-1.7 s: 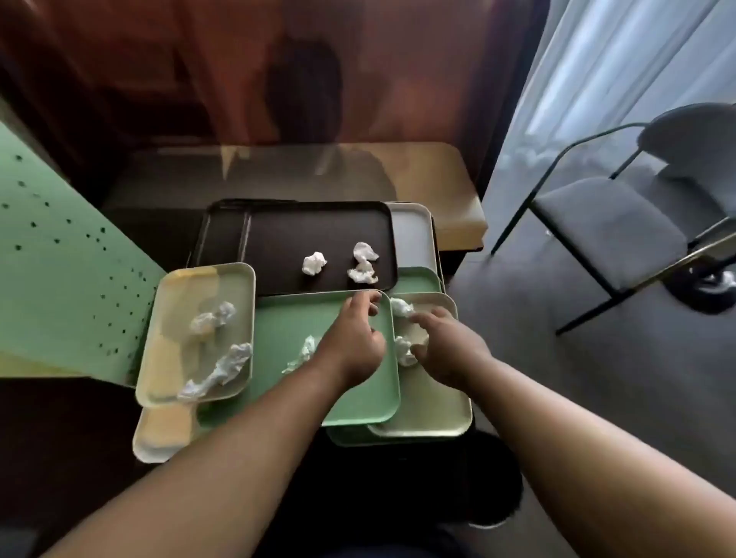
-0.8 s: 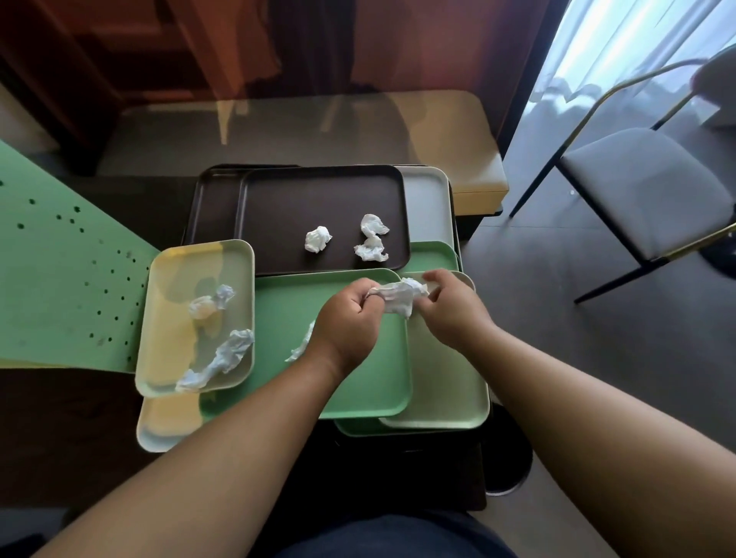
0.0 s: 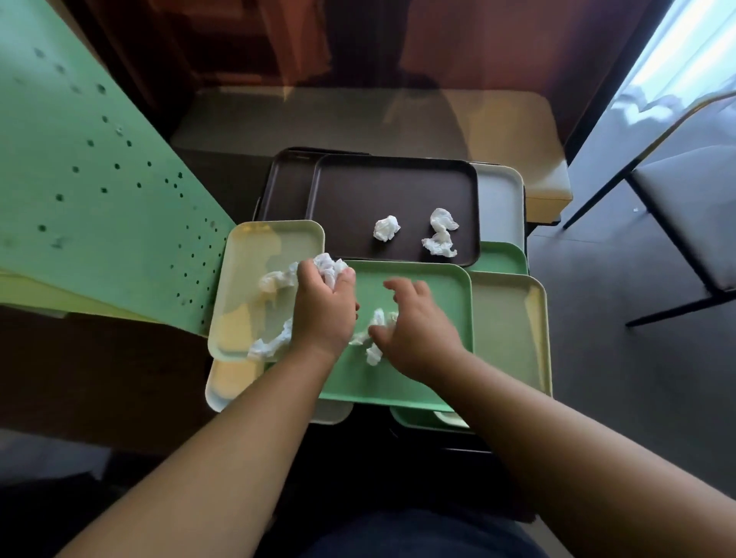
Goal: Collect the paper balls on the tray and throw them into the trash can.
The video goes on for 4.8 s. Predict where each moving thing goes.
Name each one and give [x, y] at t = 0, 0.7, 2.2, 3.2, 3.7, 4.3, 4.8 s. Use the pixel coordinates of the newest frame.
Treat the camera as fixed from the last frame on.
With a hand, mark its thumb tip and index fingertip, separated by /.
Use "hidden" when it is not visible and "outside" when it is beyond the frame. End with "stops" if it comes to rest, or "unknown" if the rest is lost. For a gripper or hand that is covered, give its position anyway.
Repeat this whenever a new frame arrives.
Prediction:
crumpled white paper: [329, 269] [329, 269] [316, 280] [370, 271] [509, 324] [606, 446] [551, 479]
crumpled white paper: [374, 336] [303, 303] hidden hidden hidden hidden hidden
round white paper ball: [386, 228] [386, 228] [386, 228] [424, 231] hidden hidden hidden
left hand: [346, 264]/[331, 271] [307, 260]/[325, 265] [299, 247]/[299, 261] [351, 242]/[352, 237] [494, 270]/[531, 312] [667, 475]/[652, 478] [629, 489]/[631, 473]
right hand: [376, 324]/[386, 284] [303, 284]/[299, 274] [308, 260]/[294, 240] [437, 242]/[430, 234] [486, 289]/[494, 293] [686, 450]/[672, 474] [660, 479]/[647, 484]

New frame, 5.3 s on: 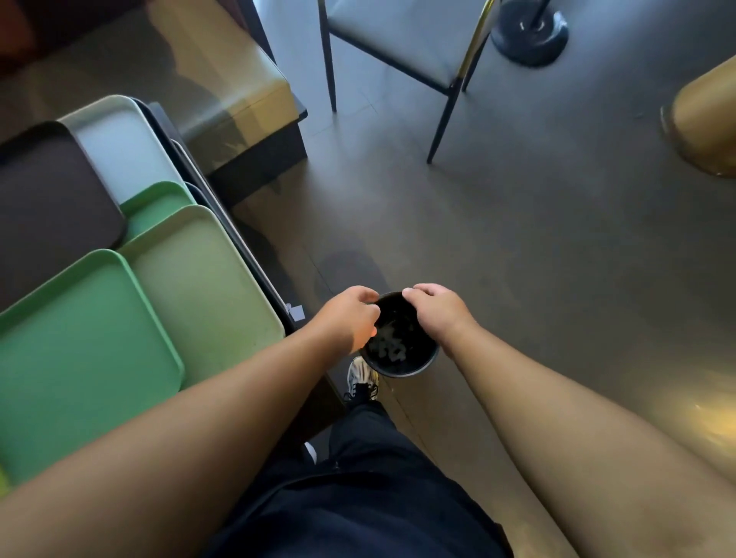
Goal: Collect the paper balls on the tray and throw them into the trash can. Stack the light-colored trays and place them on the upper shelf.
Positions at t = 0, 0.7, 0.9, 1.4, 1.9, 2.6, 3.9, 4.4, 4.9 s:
small beige tray: [201, 293] [201, 293] [201, 293] [104, 216] outside outside outside outside outside
green tray: [67, 368] [67, 368] [67, 368] outside outside outside outside outside outside
dark brown tray: [44, 213] [44, 213] [44, 213] [44, 213] [44, 213] [44, 213] [44, 213] [8, 195] outside
left hand: [373, 313]/[379, 299] [212, 278]/[220, 256] [218, 309]/[211, 284] [77, 285]/[65, 268] outside outside outside outside outside
right hand: [402, 288]/[408, 288] [231, 261]/[242, 240] [243, 281]/[258, 258] [170, 156]/[170, 156] outside outside [87, 325]/[117, 276] [21, 159]/[72, 149] [69, 181]/[105, 167]

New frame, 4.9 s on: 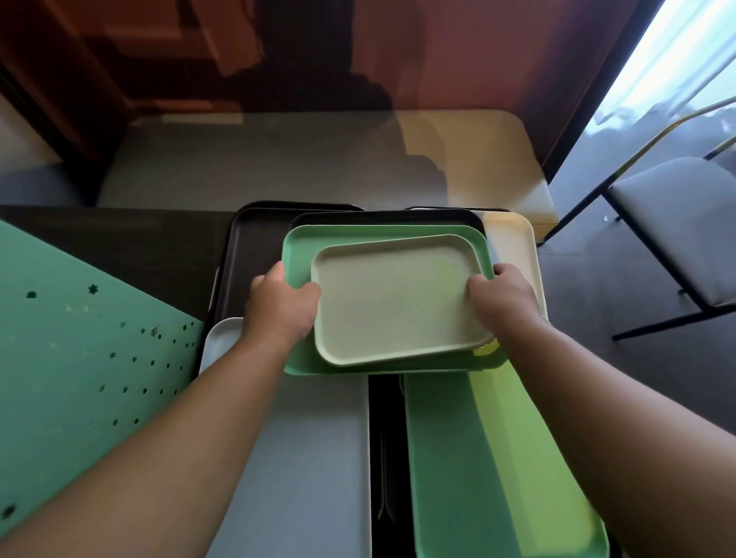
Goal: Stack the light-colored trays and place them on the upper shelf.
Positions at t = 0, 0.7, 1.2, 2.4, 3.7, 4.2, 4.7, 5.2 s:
small beige tray: [399, 299] [450, 303] [487, 413] [522, 465] [526, 463] [517, 350] [487, 325] [503, 331]
green tray: [391, 297] [380, 346] [554, 500] [546, 488] [546, 473] [546, 352] [497, 310] [524, 317]
dark brown tray: [389, 219] [610, 314] hidden hidden hidden hidden hidden hidden
green tray: [489, 454] [489, 454] [489, 454] [489, 454] [534, 338] [539, 224] [496, 210] [524, 193]
left hand: [316, 285]/[305, 274] [374, 307]/[364, 305] [442, 352]/[396, 321] [453, 426]/[387, 382] [451, 431]/[400, 404] [454, 315]/[404, 316] [445, 290]/[394, 290] [458, 301]/[387, 285]
right hand: [478, 276]/[489, 268] [552, 344]/[527, 362] [587, 391]/[561, 379] [566, 455]/[568, 424] [573, 438]/[574, 402] [578, 328]/[557, 316] [545, 312]/[522, 304] [560, 314]/[536, 306]

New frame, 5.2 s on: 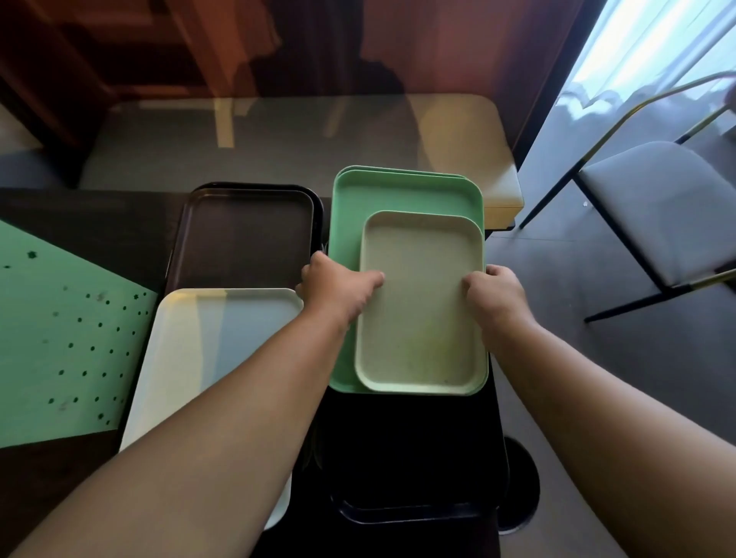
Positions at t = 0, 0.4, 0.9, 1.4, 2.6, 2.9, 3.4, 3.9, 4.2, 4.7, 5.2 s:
small beige tray: [422, 300] [432, 331] [436, 366] [422, 348] [232, 413] [235, 412] [225, 422] [241, 341] [244, 290] stops
green tray: [408, 281] [417, 288] [428, 332] [416, 302] [222, 395] [228, 396] [216, 404] [230, 326] [234, 277] stops
dark brown tray: hidden [421, 183] [428, 298] [418, 232] hidden hidden hidden hidden hidden hidden hidden
green tray: [408, 170] [419, 169] [423, 270] [414, 211] hidden hidden hidden hidden hidden hidden hidden
white tray: hidden [423, 157] [432, 265] [418, 209] hidden hidden hidden hidden hidden hidden hidden
left hand: [381, 273]/[324, 260] [374, 321]/[348, 305] [376, 359]/[347, 303] [349, 334]/[345, 290] [167, 360]/[139, 349] [172, 374]/[138, 343] [151, 372]/[135, 355] [169, 280]/[163, 291] [182, 232]/[177, 247] [191, 230]/[182, 250] [188, 237]/[168, 241]
right hand: [472, 285]/[458, 279] [503, 293]/[494, 279] [493, 342]/[508, 312] [502, 314]/[497, 286] [281, 340]/[313, 352] [295, 345]/[318, 358] [288, 346]/[314, 355] [302, 284]/[304, 301] [294, 233]/[308, 257] [304, 242]/[316, 267] [302, 244]/[307, 263]

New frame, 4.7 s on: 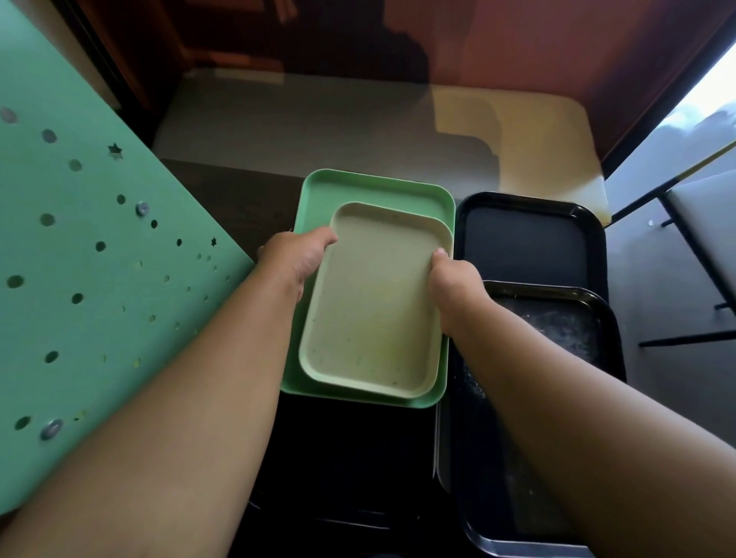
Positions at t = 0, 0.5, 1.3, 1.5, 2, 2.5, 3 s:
small beige tray: [377, 298] [378, 294] [630, 397] [668, 420] [652, 465] [633, 469] [663, 420]
small beige tray: hidden hidden hidden [708, 347] [684, 428] [657, 426] hidden
green tray: [368, 285] [370, 280] [611, 333] [646, 360] [634, 402] [625, 406] [647, 353]
green tray: hidden hidden hidden [695, 253] [653, 336] [649, 333] hidden
white tray: hidden hidden hidden hidden outside [735, 352] hidden
dark brown tray: hidden hidden [708, 192] outside [692, 313] [685, 311] hidden
left hand: [341, 225]/[312, 241] [336, 231]/[299, 231] [581, 362]/[552, 305] [605, 390]/[579, 340] [583, 457]/[534, 375] [564, 465]/[525, 373] [608, 416]/[557, 350]
right hand: [441, 247]/[438, 272] [444, 250]/[435, 268] outside outside outside outside outside

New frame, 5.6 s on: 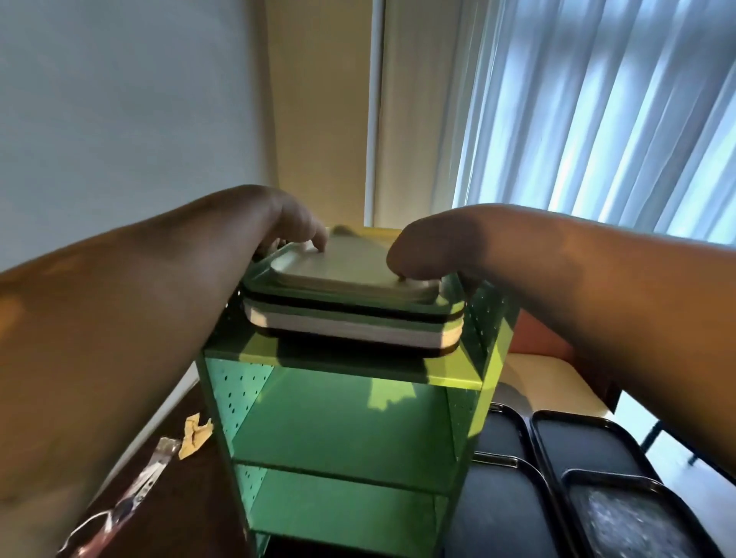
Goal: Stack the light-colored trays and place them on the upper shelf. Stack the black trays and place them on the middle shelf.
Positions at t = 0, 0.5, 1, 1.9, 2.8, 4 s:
small beige tray: [354, 265] [369, 279] [408, 279] hidden hidden hidden
green tray: [354, 288] [373, 295] [437, 317] hidden hidden hidden
dark brown tray: [354, 311] [373, 334] [403, 341] hidden hidden hidden
green tray: [354, 319] [373, 341] [404, 349] hidden hidden hidden
white tray: [354, 327] [373, 348] [404, 357] hidden hidden hidden
white tray: [354, 334] [373, 355] [404, 363] hidden hidden hidden
dark brown tray: [354, 343] [373, 364] [405, 371] hidden hidden hidden
scuffed black tray: [633, 523] [633, 523] [633, 523] outside [636, 494] [623, 509]
black tray: [589, 449] [589, 449] [589, 449] [589, 449] hidden [608, 522]
left hand: [318, 264]/[298, 265] [338, 261]/[318, 263] [564, 145]/[530, 155] [635, 547]/[594, 536] [590, 492]/[553, 474] [564, 491]/[528, 479]

